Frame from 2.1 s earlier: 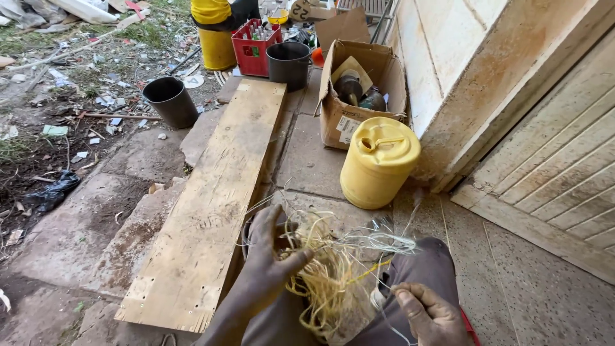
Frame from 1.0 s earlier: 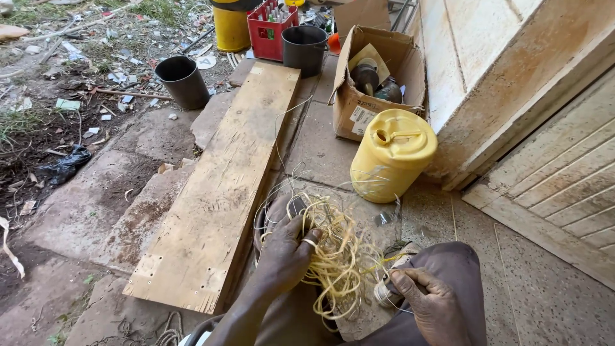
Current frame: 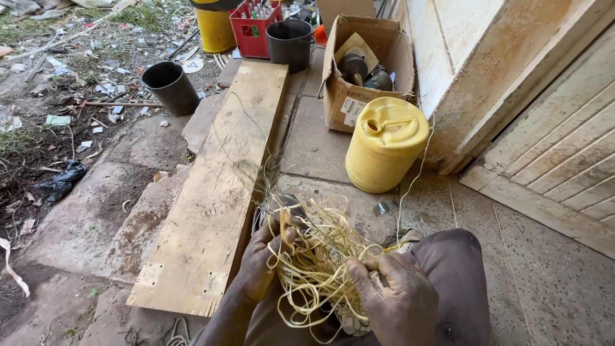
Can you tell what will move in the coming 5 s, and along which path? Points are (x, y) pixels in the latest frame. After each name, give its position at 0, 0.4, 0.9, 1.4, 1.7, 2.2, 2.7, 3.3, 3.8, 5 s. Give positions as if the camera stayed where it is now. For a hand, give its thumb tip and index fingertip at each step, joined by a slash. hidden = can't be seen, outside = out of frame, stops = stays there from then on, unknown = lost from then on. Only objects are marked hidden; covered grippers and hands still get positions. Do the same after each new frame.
tangled bundle of yellow wire: (322, 259) (325, 257) (323, 259) (321, 256) (327, 256) (323, 256) (323, 242) (320, 249) (325, 248) (361, 302)
thin silver wire strands: (400, 216) (414, 216) (403, 210) (398, 211) (398, 218) (391, 214) (389, 216) (401, 233) (477, 171) (418, 187)
left hand: (293, 233)/(301, 218) (308, 239)/(306, 238) (305, 245)/(304, 221) (297, 243)/(303, 237) (299, 243)/(305, 242) (291, 246)/(294, 229) (292, 217)/(304, 221) (302, 230)/(306, 221) (305, 239)/(307, 211) (360, 301)/(354, 303)
right hand: (350, 263)/(362, 271) (342, 269)/(358, 284) (329, 261)/(340, 260) (331, 271)/(342, 278) (322, 272)/(334, 284) (320, 265)/(332, 277) (319, 250)/(330, 260) (334, 260)/(347, 271) (352, 267)/(348, 265) (454, 163)/(453, 165)

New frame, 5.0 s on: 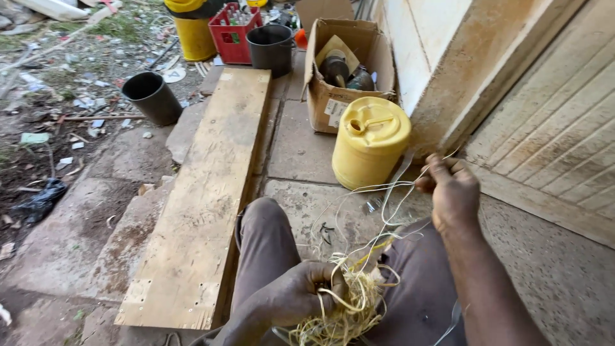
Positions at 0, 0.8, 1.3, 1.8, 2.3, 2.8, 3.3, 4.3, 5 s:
thin silver wire strands: (399, 185) (375, 207) (374, 209) (400, 216) (407, 217) (406, 219) (411, 220) (411, 220) (419, 222)
left hand: (347, 302)/(341, 304) (348, 280)/(332, 277) (337, 287)/(338, 263) (322, 261)/(313, 237) (324, 262)/(328, 271) (329, 259)/(334, 261) (332, 258)/(336, 257) stops
right hand: (432, 160)/(431, 161) (348, 254)/(340, 243) (355, 231)/(357, 232) (358, 232)/(360, 233) (354, 237)/(361, 237) (365, 238)/(371, 238) (373, 239)/(379, 238) (366, 236)/(374, 236) (380, 233)/(386, 235)

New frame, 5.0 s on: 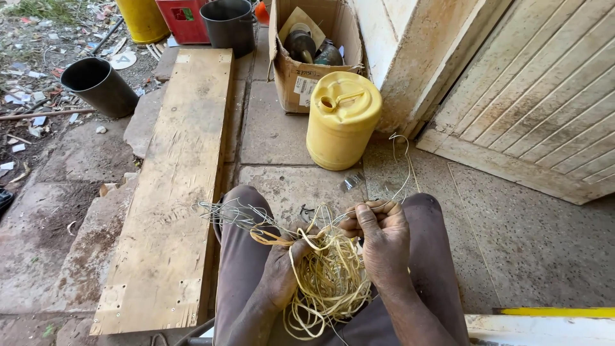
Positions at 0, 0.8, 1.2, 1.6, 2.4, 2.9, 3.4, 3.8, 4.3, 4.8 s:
tangled bundle of yellow wire: (329, 279) (326, 280) (313, 275) (319, 276) (327, 280) stops
thin silver wire strands: (398, 192) (460, 177) (413, 219) (397, 187) (395, 191) (392, 195) stops
left hand: (315, 239)/(319, 236) (308, 241)/(309, 251) (282, 245)/(287, 236) (294, 234)/(300, 244) (312, 243)/(324, 247) (320, 239)/(327, 250) (311, 243)/(317, 252) (300, 238)/(306, 243) (307, 235)/(316, 252) (309, 233)/(322, 256)
right hand: (360, 207)/(366, 209) (529, 204)/(525, 184) (479, 203)/(508, 203) (336, 247)/(334, 232) (350, 244)/(342, 235) (346, 250)/(340, 245) (352, 247)/(347, 242) (357, 245)/(353, 241) (351, 247)/(347, 241) (358, 244)/(354, 236)

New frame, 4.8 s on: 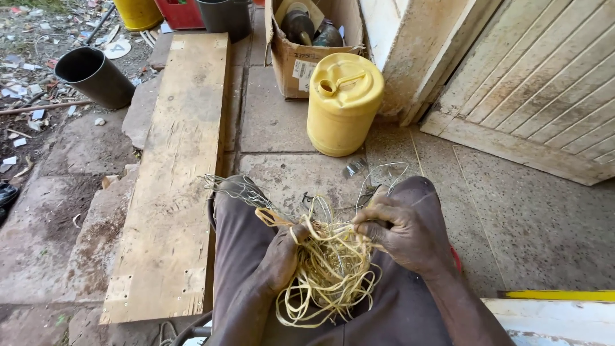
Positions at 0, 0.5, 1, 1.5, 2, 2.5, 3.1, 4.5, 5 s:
tangled bundle of yellow wire: (329, 267) (327, 266) (329, 263) (311, 273) (320, 264) (317, 255) (338, 221) (186, 157) (235, 187)
thin silver wire strands: (389, 181) (392, 183) (386, 190) (458, 213) (425, 214) (447, 226) (446, 200) hidden (398, 200)
left hand: (307, 223)/(321, 246) (305, 225)/(321, 233) (298, 226)/(307, 229) (269, 235)/(284, 250) (312, 254)/(308, 256) (290, 232)/(280, 202) (363, 255)/(326, 228) (146, 148)/(143, 132) (221, 208)/(229, 204)
right hand: (357, 233)/(353, 225) (357, 234)/(352, 228) (385, 214)/(378, 212) (515, 190)/(511, 187) (426, 201)/(426, 207) (413, 211)/(400, 182) (440, 185)/(453, 165) unknown

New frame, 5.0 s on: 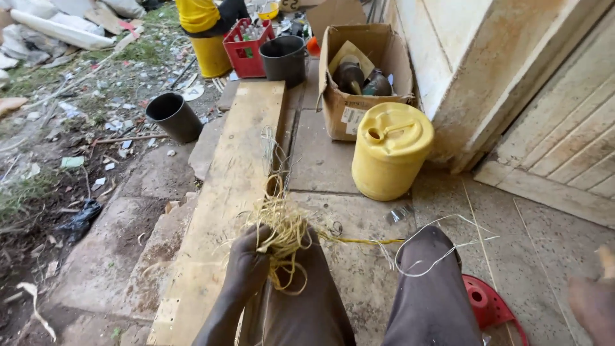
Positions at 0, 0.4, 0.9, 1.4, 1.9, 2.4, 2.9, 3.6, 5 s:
tangled bundle of yellow wire: (283, 233) (291, 247) (283, 275) (290, 273) (283, 281) (275, 275) (281, 287) (284, 286) (280, 278)
thin silver wire strands: (437, 252) (437, 252) (445, 287) (466, 293) (460, 280) (460, 280) (460, 280) (460, 280) (463, 285)
left hand: (268, 252)/(276, 249) (289, 284)/(295, 267) (282, 302)/(259, 259) (278, 300)/(282, 281) (243, 278)/(260, 258) (244, 271)/(261, 272) (237, 238)/(255, 240) (285, 265)/(288, 213) (274, 327)/(298, 290)
right hand: (578, 288)/(598, 248) (343, 272)/(342, 241) (325, 287)/(328, 285) (344, 283)/(345, 270) (358, 286)/(355, 265) (293, 289)/(282, 281) (335, 260)/(318, 257) (313, 270)/(310, 271) (373, 260)/(363, 252)

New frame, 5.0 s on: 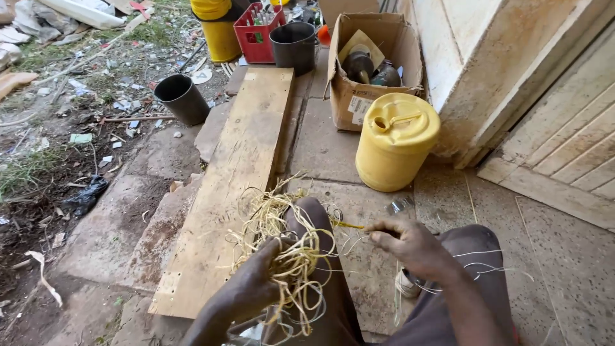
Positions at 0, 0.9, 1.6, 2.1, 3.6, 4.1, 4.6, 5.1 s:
tangled bundle of yellow wire: (283, 250) (272, 244) (272, 244) (272, 244) (273, 247) (269, 256) (247, 240) (285, 245)
thin silver wire strands: (461, 269) (428, 280) (437, 286) (474, 293) (458, 273) (458, 273) (447, 287) hidden
left hand: (275, 294)/(300, 262) outside/(336, 277) (357, 283)/(353, 277) (211, 161)/(210, 171) (296, 263)/(294, 265) (266, 238)/(274, 244) (220, 230)/(229, 226) (284, 249)/(293, 249)
right hand: (375, 240)/(366, 232) (384, 240)/(378, 237) (445, 272)/(432, 271) (511, 283)/(509, 296) (326, 291)/(317, 277) (335, 316)/(323, 321) (522, 288)/(500, 283) (424, 276)/(410, 256)

